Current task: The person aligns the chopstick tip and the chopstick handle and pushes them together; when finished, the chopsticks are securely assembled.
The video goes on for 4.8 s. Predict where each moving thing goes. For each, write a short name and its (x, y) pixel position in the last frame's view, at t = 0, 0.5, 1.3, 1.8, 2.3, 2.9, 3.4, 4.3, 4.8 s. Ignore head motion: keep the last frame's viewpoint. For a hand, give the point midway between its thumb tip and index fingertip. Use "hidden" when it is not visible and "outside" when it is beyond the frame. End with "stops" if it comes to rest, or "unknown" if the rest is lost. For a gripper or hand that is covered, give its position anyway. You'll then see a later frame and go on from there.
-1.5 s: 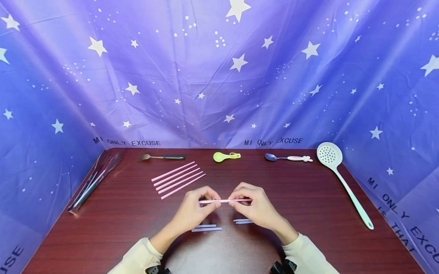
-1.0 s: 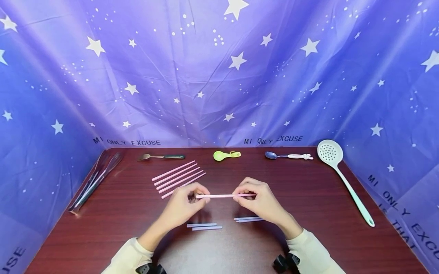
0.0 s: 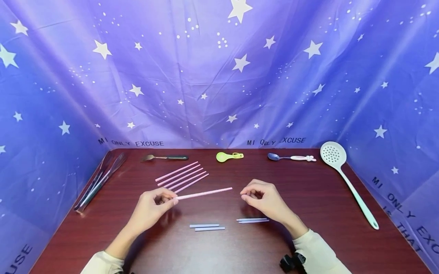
pink chopstick: (202, 193) (189, 190) stops
blue chopstick handle: (204, 225) (204, 225) (204, 225) (204, 225) (204, 225) (206, 225) (208, 222) (206, 214) (209, 196)
blue chopstick tip: (251, 219) (251, 219) (251, 219) (249, 219) (249, 219) (249, 219) (249, 219) (249, 213) (249, 197)
left hand: (179, 201) (172, 199) (173, 203) (172, 202) (190, 207) (214, 228) (214, 224) (213, 216) (216, 198)
right hand: (244, 198) (253, 205) (250, 221) (250, 222) (251, 223) (251, 222) (251, 221) (251, 215) (250, 198)

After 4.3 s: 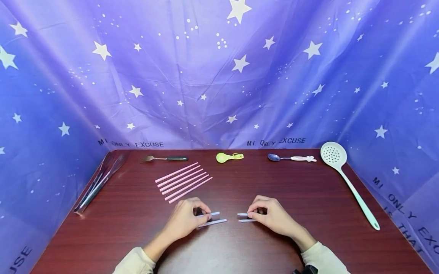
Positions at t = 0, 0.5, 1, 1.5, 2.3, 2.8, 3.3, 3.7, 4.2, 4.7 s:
blue chopstick handle: (206, 215) (209, 197) (212, 192) (213, 193) (214, 194) (215, 194) stops
blue chopstick tip: (249, 215) (249, 198) (246, 191) (244, 194) stops
left hand: (213, 217) (216, 199) (220, 194) (221, 195) (222, 197) (224, 197) (225, 199) stops
right hand: (251, 216) (250, 199) (247, 193) (245, 195) (243, 197) (239, 200) stops

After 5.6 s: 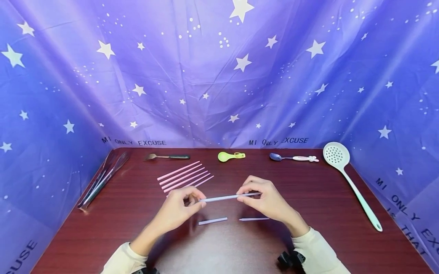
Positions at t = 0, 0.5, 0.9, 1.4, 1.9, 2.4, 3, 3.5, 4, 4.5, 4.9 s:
blue chopstick handle: (215, 199) (201, 200) (192, 196) (187, 196) (184, 196) stops
blue chopstick tip: (246, 195) (231, 196) (220, 187) (210, 186) (207, 185) stops
blue chopstick handle: (213, 221) (213, 221) (213, 221) (213, 221) (213, 221) (213, 221) (213, 221) (213, 221) (214, 221) (214, 219) (213, 205)
blue chopstick tip: (254, 219) (254, 219) (254, 219) (254, 219) (250, 219) (253, 219) (252, 219) (252, 218) (252, 217) (251, 216) (248, 206)
left hand: (208, 204) (193, 206) (185, 203) (181, 203) (177, 205) (176, 206) (177, 205) (208, 220) (223, 224) (222, 220) (220, 206)
right hand: (240, 199) (243, 197) (250, 197) (252, 215) (251, 222) (251, 222) (251, 222) (251, 221) (251, 220) (250, 219) (247, 209)

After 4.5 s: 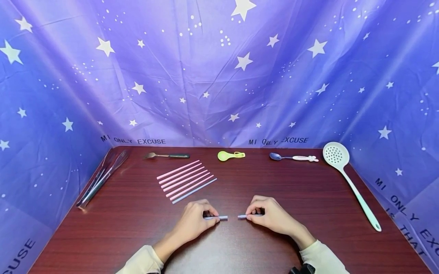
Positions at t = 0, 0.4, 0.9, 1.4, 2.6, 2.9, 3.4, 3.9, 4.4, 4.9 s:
blue chopstick handle: (214, 218) (213, 204) (213, 198) (214, 201) (214, 200) (216, 201) (216, 201) (214, 201) (208, 207) (199, 204)
blue chopstick tip: (251, 216) (248, 206) (246, 197) (244, 199) (244, 200) (244, 200) (244, 200) (242, 200) (239, 203) (227, 202)
left hand: (221, 220) (220, 206) (221, 201) (223, 203) (222, 202) (223, 203) (223, 204) (222, 204) (205, 211) (190, 208)
right hand: (249, 218) (247, 208) (245, 200) (244, 202) (241, 203) (240, 203) (239, 203) (236, 204) (237, 207) (238, 203)

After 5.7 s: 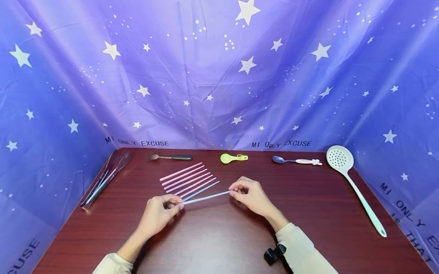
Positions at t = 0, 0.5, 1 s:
blue chopstick tip: (219, 194) (213, 190) (211, 190)
right hand: (233, 192) (225, 187) (223, 186)

